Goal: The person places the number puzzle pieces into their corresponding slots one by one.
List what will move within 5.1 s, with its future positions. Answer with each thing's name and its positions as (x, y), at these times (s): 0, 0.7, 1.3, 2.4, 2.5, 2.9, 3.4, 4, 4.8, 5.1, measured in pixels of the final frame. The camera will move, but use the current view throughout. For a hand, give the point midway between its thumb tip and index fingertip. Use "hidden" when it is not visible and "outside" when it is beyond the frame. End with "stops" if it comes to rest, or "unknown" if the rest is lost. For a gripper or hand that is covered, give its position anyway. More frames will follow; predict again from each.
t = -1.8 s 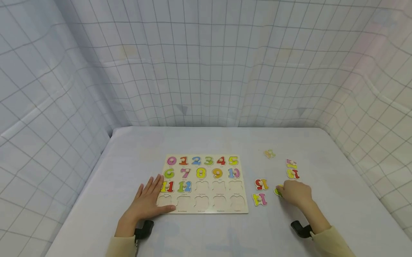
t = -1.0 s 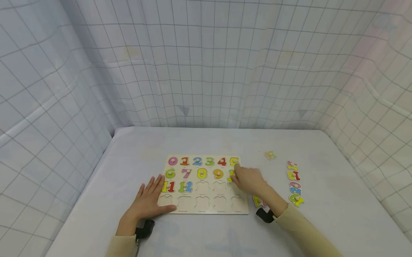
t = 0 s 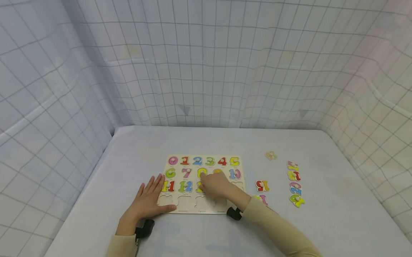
pink and yellow number 14 piece: (261, 199) (261, 199) (261, 199) (261, 199) (261, 199) (260, 201) (257, 198) (240, 198) (228, 188) (219, 186)
right hand: (195, 184) (194, 183) (197, 185) (247, 184) (250, 190) (254, 202) (252, 198) (232, 192) (223, 189) (214, 186)

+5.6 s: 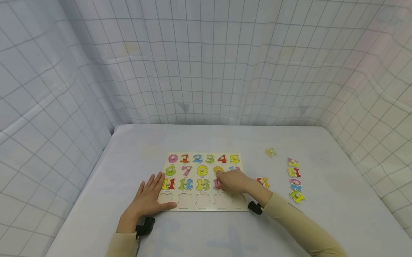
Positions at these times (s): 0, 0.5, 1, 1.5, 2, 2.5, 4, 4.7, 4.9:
orange and red number 15 piece: (263, 182) (263, 182) (263, 182) (263, 182) (262, 184) (250, 183) (236, 184) stops
right hand: (213, 184) (213, 184) (225, 182) (255, 183) (255, 184) (245, 182) (231, 185) (266, 150) (266, 149)

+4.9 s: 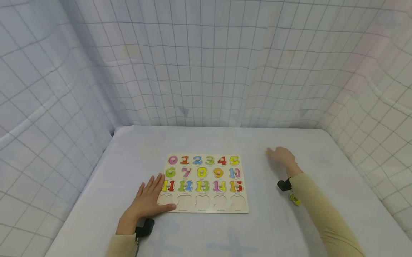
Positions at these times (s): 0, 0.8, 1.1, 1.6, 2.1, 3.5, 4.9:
green and orange number 16 piece: (265, 153) (246, 151) (239, 151) (191, 182) (167, 199) stops
right hand: (266, 151) (260, 151) (235, 154) (188, 183) (164, 197) (167, 197) (283, 160)

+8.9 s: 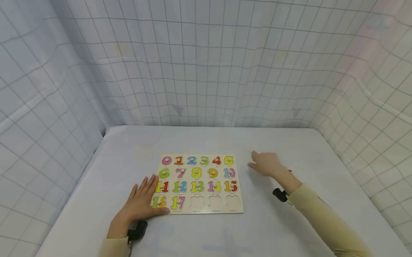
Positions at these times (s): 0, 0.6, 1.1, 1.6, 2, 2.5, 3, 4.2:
red and yellow number 18 piece: (287, 173) (287, 173) (286, 173) (281, 172) (267, 176) (253, 178) (213, 193) (196, 201)
right hand: (244, 163) (282, 167) (280, 174) (277, 171) (266, 173) (248, 179) (211, 192) (194, 202)

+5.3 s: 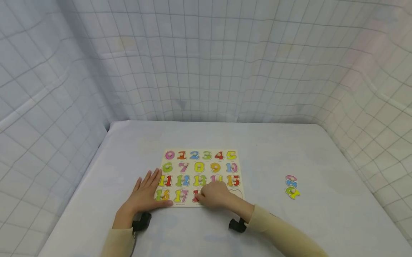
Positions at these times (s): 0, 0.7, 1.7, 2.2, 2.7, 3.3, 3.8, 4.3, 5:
yellow and green number 19 piece: (293, 193) (293, 193) (291, 192) (266, 177) (266, 178) (275, 187) (273, 189) (250, 185) (216, 196)
right hand: (197, 198) (269, 186) (285, 193) (269, 184) (260, 176) (273, 191) (269, 188) (245, 187) (211, 196)

